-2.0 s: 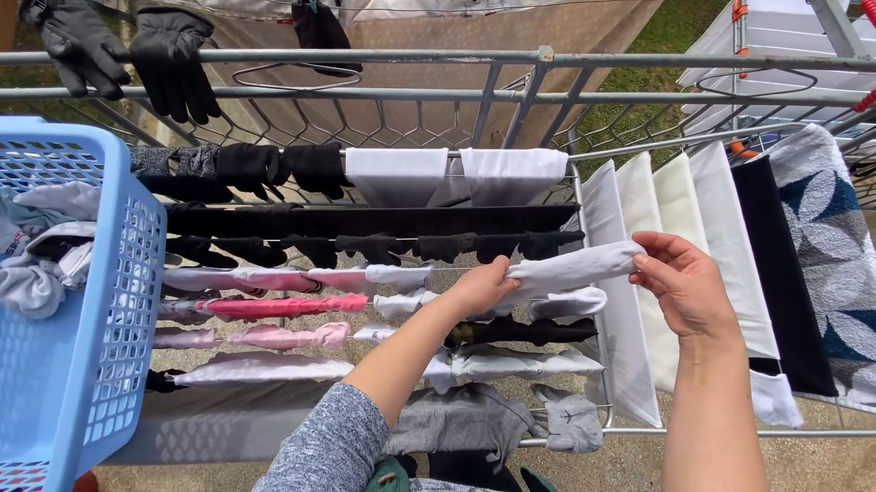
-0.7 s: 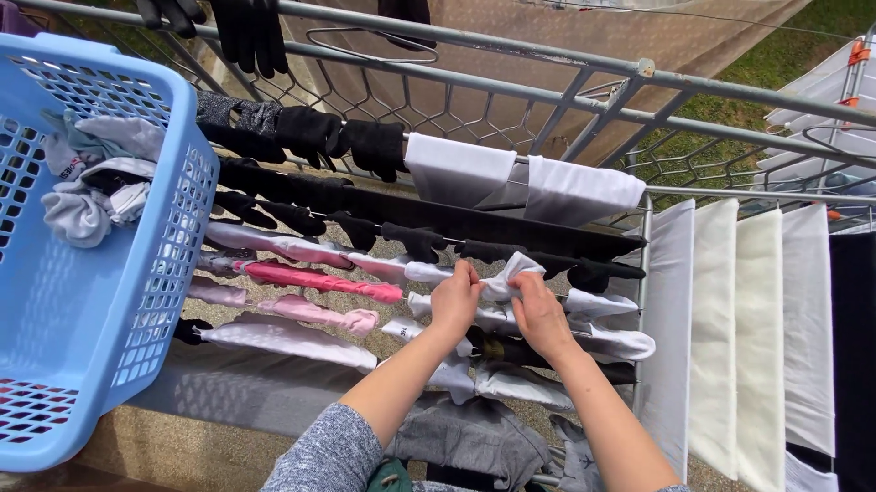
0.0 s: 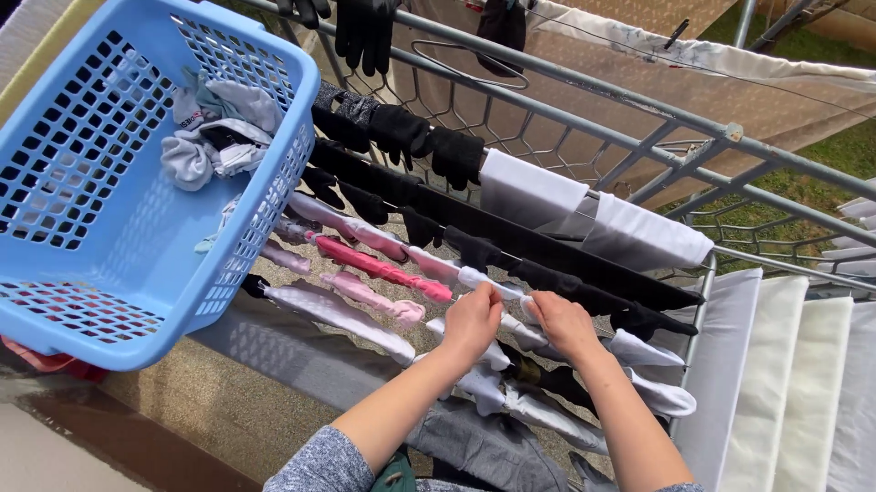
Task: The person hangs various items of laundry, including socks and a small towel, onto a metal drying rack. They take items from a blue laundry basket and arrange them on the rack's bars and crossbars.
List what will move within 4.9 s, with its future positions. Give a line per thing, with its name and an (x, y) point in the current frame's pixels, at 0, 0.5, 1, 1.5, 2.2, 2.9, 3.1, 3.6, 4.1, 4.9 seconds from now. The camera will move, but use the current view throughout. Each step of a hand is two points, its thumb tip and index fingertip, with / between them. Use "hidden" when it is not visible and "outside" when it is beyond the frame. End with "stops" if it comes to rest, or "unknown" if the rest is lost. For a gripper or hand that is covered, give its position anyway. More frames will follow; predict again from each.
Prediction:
light grey Diesel sock: (186, 160) (186, 160) (186, 160) (197, 164) (98, 133) (213, 241) (270, 277) (405, 339) (406, 418) (414, 414)
left hand: (498, 307)/(494, 302) (373, 280)/(377, 280) (135, 177)/(139, 175) (169, 152)/(179, 152) (80, 117)/(67, 117) (130, 206)/(129, 205) (180, 240)/(172, 242) (328, 338)/(310, 342) (423, 427)/(426, 392) (423, 393)/(423, 360)
right hand: (526, 305)/(529, 298) (536, 334)/(540, 311) (507, 326)/(508, 306) (460, 318)/(463, 298) (378, 306)/(379, 290) (253, 284)/(252, 227) (338, 329)/(355, 311) (472, 330)/(486, 321) (393, 385)/(408, 361) (420, 361)/(424, 375)

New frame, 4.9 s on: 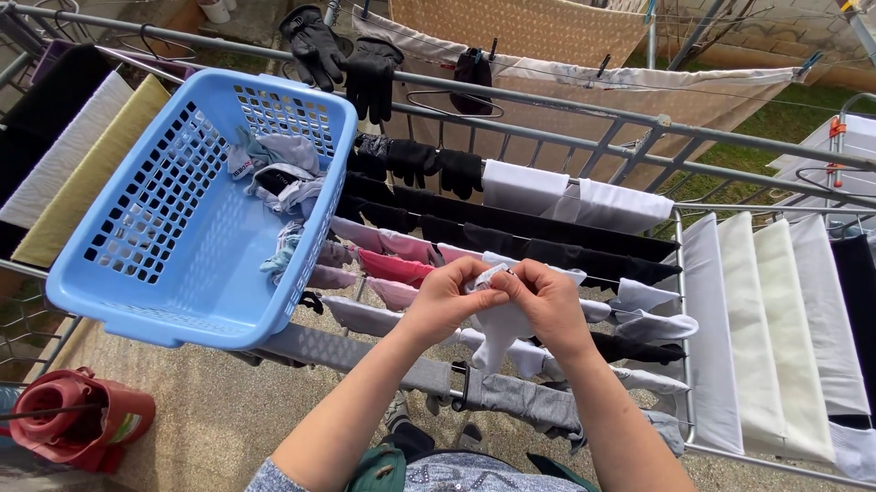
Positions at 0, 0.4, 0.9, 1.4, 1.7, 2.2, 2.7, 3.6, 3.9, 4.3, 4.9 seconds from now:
light grey Diesel sock: (498, 321) (487, 309) (415, 318) (300, 368) (165, 398) (63, 395) (3, 374) outside outside outside (22, 266)
small white textured towel: (66, 150) (66, 150) (66, 150) (66, 150) (66, 150) (66, 150) (66, 150) (66, 150) (66, 150) (66, 150) (101, 162)
left hand: (504, 297)/(496, 278) (489, 283)/(483, 274) (379, 300)/(376, 270) (231, 352)/(261, 321) (153, 370)/(163, 383) (29, 382)/(49, 367) outside outside outside outside (7, 260)/(9, 277)
right hand: (498, 273)/(499, 290) (506, 267)/(493, 283) (439, 314)/(426, 304) (319, 325)/(322, 331) (161, 368)/(168, 363) (63, 346)/(58, 344) (25, 376)/(16, 343) (34, 237)/(43, 222) (23, 218)/(31, 215) (86, 101)/(90, 108) (107, 86)/(100, 91)

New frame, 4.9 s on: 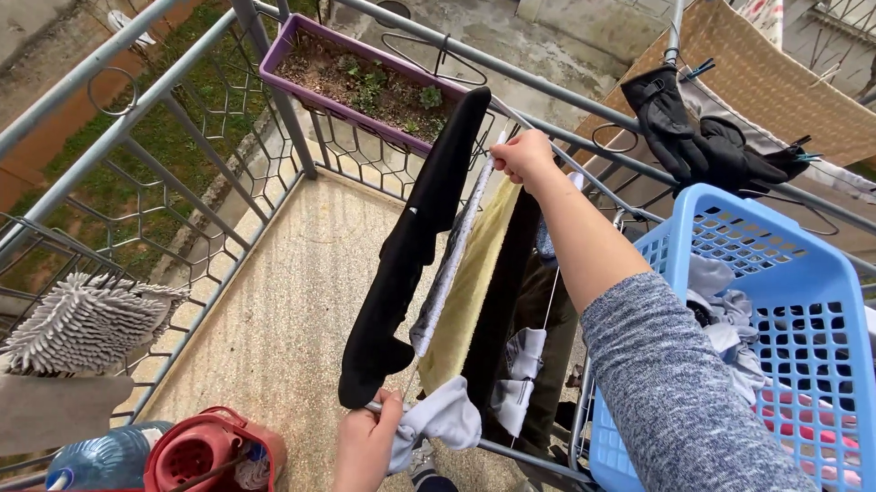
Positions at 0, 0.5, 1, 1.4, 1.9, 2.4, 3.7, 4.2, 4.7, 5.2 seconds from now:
light grey Diesel sock: (438, 418) (436, 421) (414, 424) (430, 359) (450, 365) (446, 370) (425, 345) (407, 356) stops
small white textured towel: (457, 246) (461, 233) (475, 218) stops
small light grey sock: hidden hidden hidden hidden hidden hidden hidden outside (731, 357) (725, 354)
left hand: (397, 396)/(405, 424) (398, 400)/(401, 426) (387, 390)/(392, 386) (394, 324)/(385, 296) (402, 343)/(408, 334) (424, 356)/(410, 354) (411, 356)/(391, 344) (518, 395)/(481, 373) (621, 433)/(596, 411) (669, 470)/(647, 459)
right hand: (496, 155)/(496, 164) (508, 132)/(510, 154) (466, 327)/(463, 324) (474, 349)/(475, 329) (488, 358)/(489, 350) (458, 415)/(464, 378) (455, 455)/(451, 406) (675, 478)/(672, 458) (725, 369)/(720, 363) (710, 352)/(712, 353)

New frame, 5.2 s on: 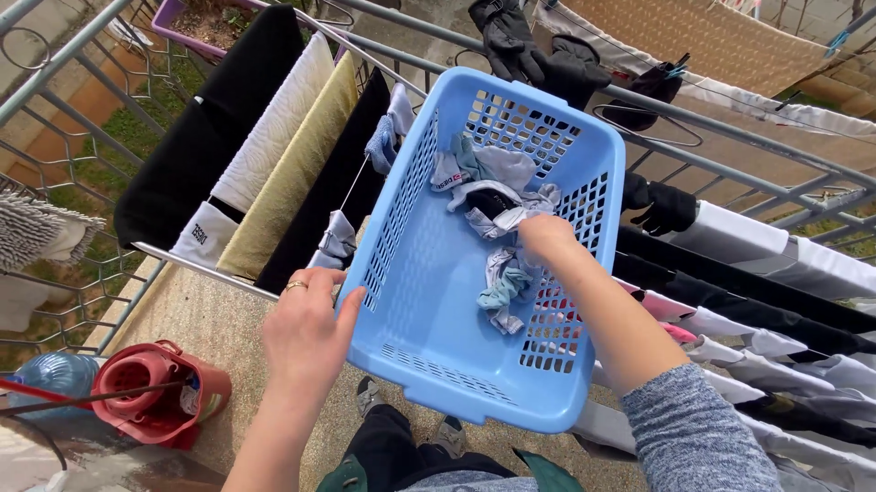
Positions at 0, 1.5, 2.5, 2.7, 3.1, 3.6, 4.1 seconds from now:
small light grey sock: (527, 246) (591, 344) (743, 432) (731, 430) (736, 428) (710, 419) (698, 385)
left hand: (362, 295)/(338, 285) (559, 352)/(551, 345) (668, 407)/(659, 397) (648, 394)/(635, 386) (721, 436)/(698, 416) (640, 381)/(636, 378) (653, 377)/(642, 372)
right hand: (530, 252)/(534, 253) (589, 348)/(585, 333) (705, 418)/(710, 401) (706, 425)/(710, 410) (689, 398)/(697, 399) (698, 419)/(707, 408) (691, 376)/(701, 381)

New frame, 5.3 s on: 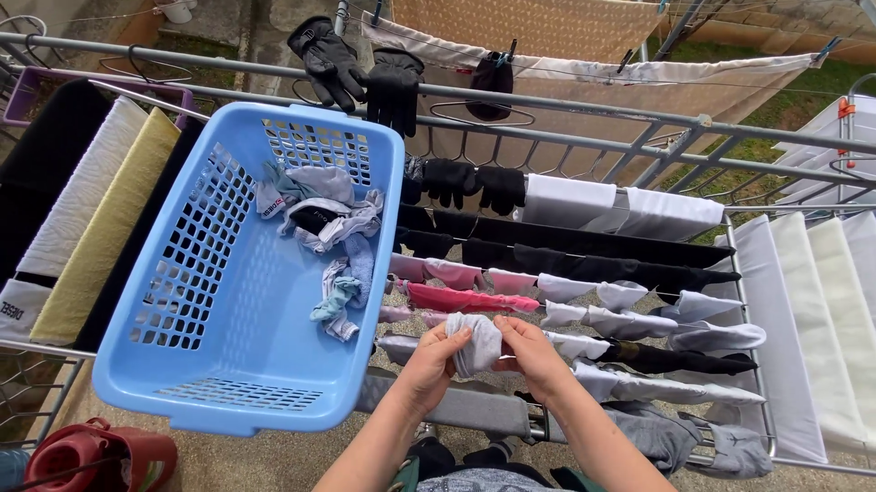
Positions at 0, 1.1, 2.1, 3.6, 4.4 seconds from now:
small light grey sock: (474, 342) (511, 328) (522, 259) (444, 90) (443, 99)
left hand: (472, 330)/(479, 324) (480, 341)/(461, 317) (485, 274)/(475, 255) (445, 120)/(429, 113) (469, 111)/(459, 99)
right hand: (494, 318)/(483, 333) (563, 282)/(561, 287) (549, 222)/(548, 224) (458, 74)/(446, 57) (483, 128)/(476, 112)

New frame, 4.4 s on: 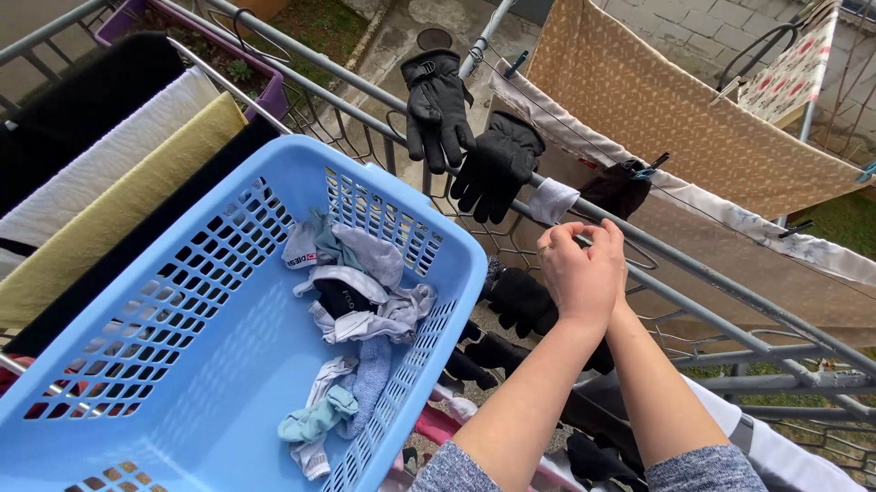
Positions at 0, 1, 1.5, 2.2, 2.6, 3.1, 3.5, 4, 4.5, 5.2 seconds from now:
white ribbed sock: (370, 254) (362, 240) (366, 318) outside outside outside outside outside outside outside
left hand: (585, 252)/(578, 232) (400, 264)/(387, 262) (362, 276)/(352, 261) outside outside outside outside outside outside outside
right hand: (586, 256)/(586, 233) (588, 356)/(580, 335) (570, 424)/(567, 393) outside outside outside outside outside outside outside

